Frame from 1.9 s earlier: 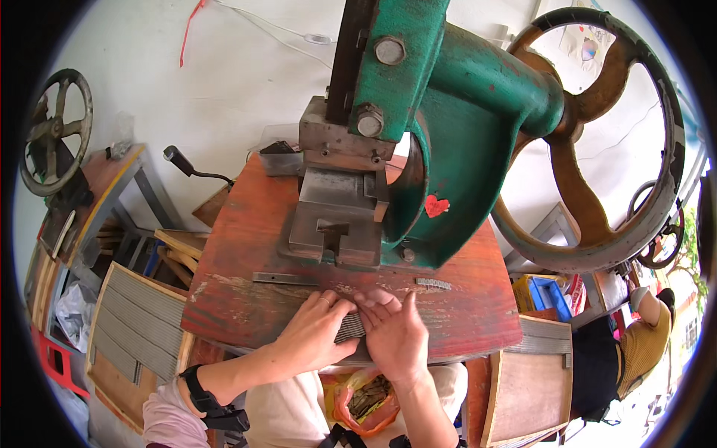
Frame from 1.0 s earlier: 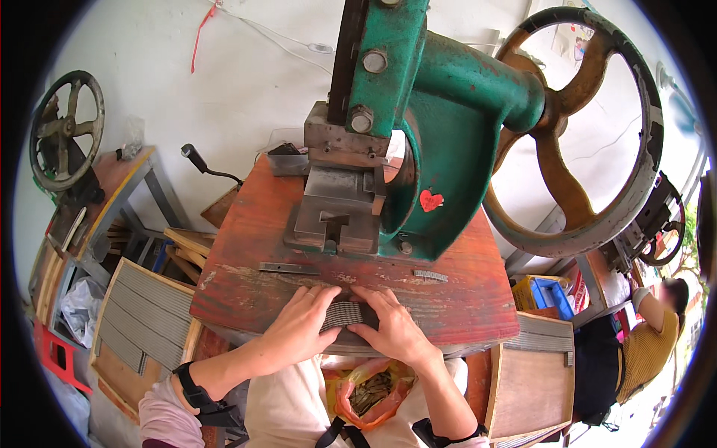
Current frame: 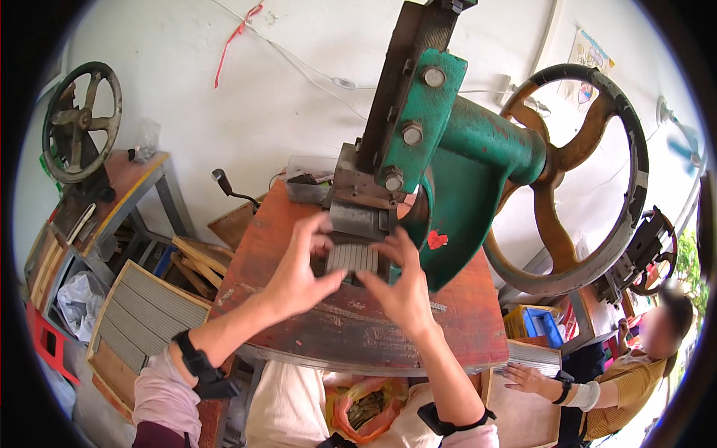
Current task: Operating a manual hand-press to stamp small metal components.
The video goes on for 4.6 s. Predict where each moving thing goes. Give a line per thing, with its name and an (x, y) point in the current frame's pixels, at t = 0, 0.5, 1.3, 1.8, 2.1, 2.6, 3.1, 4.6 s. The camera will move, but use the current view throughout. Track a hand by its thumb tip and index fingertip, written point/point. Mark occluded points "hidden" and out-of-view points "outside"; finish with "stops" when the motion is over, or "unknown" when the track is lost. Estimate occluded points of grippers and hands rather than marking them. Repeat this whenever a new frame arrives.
bundle of small grey metal strips: (352, 260) (360, 212) stops
flat steel bar: (306, 292) (306, 292) (346, 223) (347, 218) (348, 219) (351, 223) (350, 223) (342, 221)
left hand: (341, 275)/(325, 214) (336, 217)/(329, 175) (339, 230)/(337, 214) (342, 223)/(333, 204) (343, 224)/(333, 204) (344, 228)/(334, 208) (345, 228)/(334, 209) (350, 218)/(327, 208)
right hand: (363, 275)/(400, 227) (374, 220)/(400, 193) (374, 222)/(404, 196) (497, 288)/(528, 249) (628, 224)/(656, 201) (611, 120)/(632, 107) (611, 122)/(631, 110) (632, 181)/(629, 200)

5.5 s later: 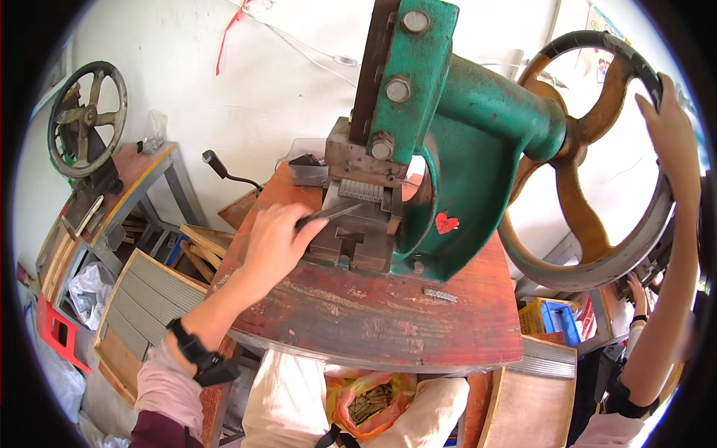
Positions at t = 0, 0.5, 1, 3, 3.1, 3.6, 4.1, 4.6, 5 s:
bundle of small grey metal strips: hidden hidden hidden (145, 346) (145, 346) (148, 346) (151, 347) (162, 361) (153, 361)
flat steel bar: (330, 214) hidden hidden (291, 265) stops
left hand: (318, 227)/(307, 219) (342, 249)/(335, 199) (364, 225)/(360, 192) (151, 352)/(140, 342) (150, 354)/(140, 343) (153, 358)/(144, 347) (154, 361)/(144, 345) (167, 373)/(155, 358) (156, 361)/(153, 356)

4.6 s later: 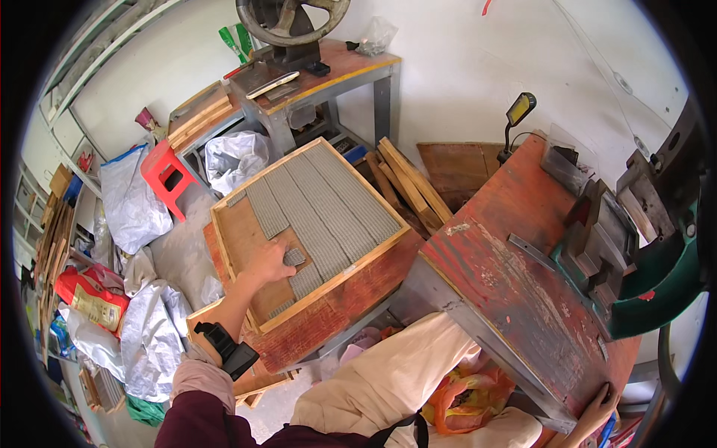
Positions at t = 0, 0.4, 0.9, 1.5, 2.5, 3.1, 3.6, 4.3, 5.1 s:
bundle of small grey metal strips: (294, 258) (284, 254) (517, 335) (541, 342) (542, 339) (538, 336) (589, 290) (608, 224) (612, 222)
flat steel bar: (532, 251) (532, 251) (532, 251) (532, 251) (532, 251) (532, 251) (532, 251) (532, 251) (602, 224)
left hand: (291, 271)/(285, 250) (289, 256)/(285, 248) (498, 348)/(522, 316) (523, 354)/(549, 329) (522, 353)/(554, 322) (517, 343)/(549, 315) (561, 301)/(597, 234) (548, 232)/(555, 201) (594, 224)/(595, 206)
right hand: (608, 387)/(611, 386) (605, 388)/(607, 387) (578, 382)/(592, 375) (572, 353)/(581, 335) (538, 356)/(566, 329) (529, 352)/(561, 324) (576, 313)/(620, 282) (608, 239)/(635, 227) (609, 245)/(638, 232)

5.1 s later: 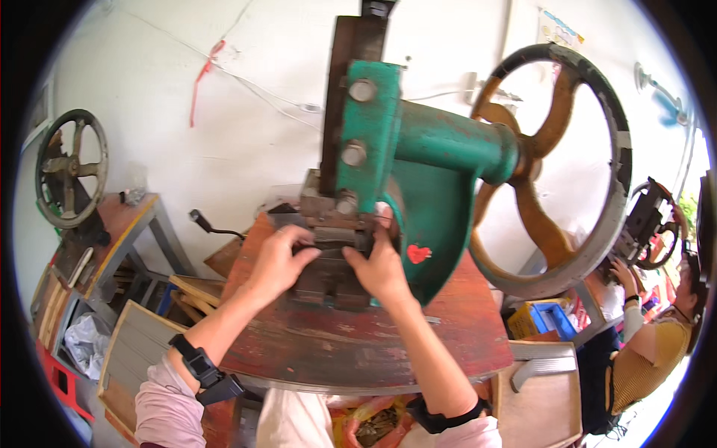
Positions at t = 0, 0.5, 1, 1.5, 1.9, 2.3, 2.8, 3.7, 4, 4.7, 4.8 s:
flat steel bar: (327, 245) (328, 243) (329, 244) (333, 245) (324, 246) (325, 246) (323, 246) (324, 244) (321, 245) (306, 289) (303, 325)
large brown spoked press handwheel: (524, 160) (524, 160) (524, 160) (527, 158) (525, 157) (542, 152) (534, 155) stops
left hand: (316, 253)/(308, 239) (323, 248)/(312, 228) (326, 251)/(314, 229) (327, 254)/(312, 232) (330, 250)/(327, 246) (332, 248)/(329, 244) (328, 248)/(326, 250) (328, 247)/(324, 247) (328, 249)/(322, 243) (291, 295)/(285, 283) (285, 326)/(281, 314)
right hand: (348, 253)/(376, 218) (441, 347)/(450, 315) (545, 300)/(552, 269) (594, 100)/(601, 99) (585, 97)/(598, 111) (532, 278)/(548, 265) (633, 158)/(637, 178) (614, 136)/(617, 159) (551, 254)/(563, 252) (592, 90)/(607, 76) (593, 95)/(608, 79)

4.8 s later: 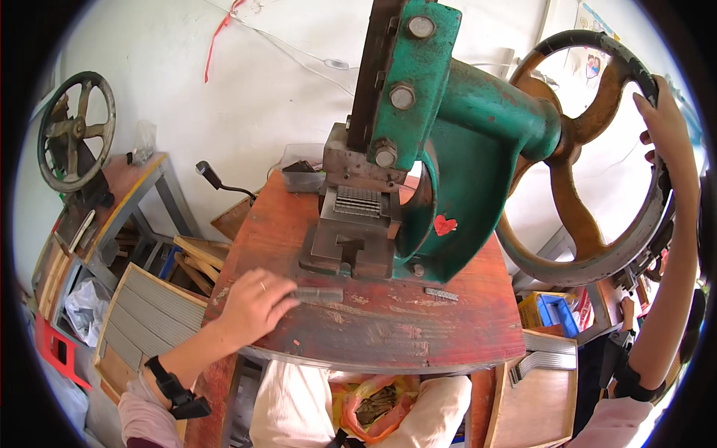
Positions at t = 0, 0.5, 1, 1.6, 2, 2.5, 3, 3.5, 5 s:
bundle of small grey metal strips: (358, 202) (369, 209) (364, 207) (357, 354) (358, 407) hidden hidden hidden hidden
flat steel bar: (314, 295) (300, 286) stops
left hand: (294, 295)/(291, 281) (372, 223)/(364, 192) (370, 232)/(370, 202) (347, 323)/(384, 329) (360, 393)/(371, 396) (286, 395)/(282, 386) (146, 366)/(133, 355) (151, 371)/(137, 358) (326, 334)/(338, 305)
right hand: (635, 91)/(647, 80) (639, 99)/(650, 87) (637, 96)/(646, 87) (556, 237)/(570, 216) (454, 324)/(462, 315) (464, 323)/(470, 316) (461, 322)/(474, 320) (462, 317)/(474, 315) (340, 332)/(349, 290)

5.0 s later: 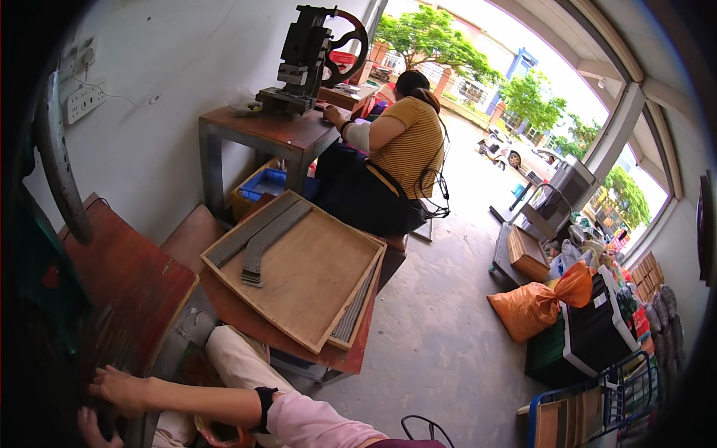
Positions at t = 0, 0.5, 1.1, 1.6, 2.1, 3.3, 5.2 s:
large brown spoked press handwheel: (54, 151) (54, 151) (54, 151) (54, 151) (54, 151) (54, 151) (112, 77)
right hand: (125, 417)/(93, 386) (126, 426)/(100, 402) (129, 421)/(101, 395) unknown

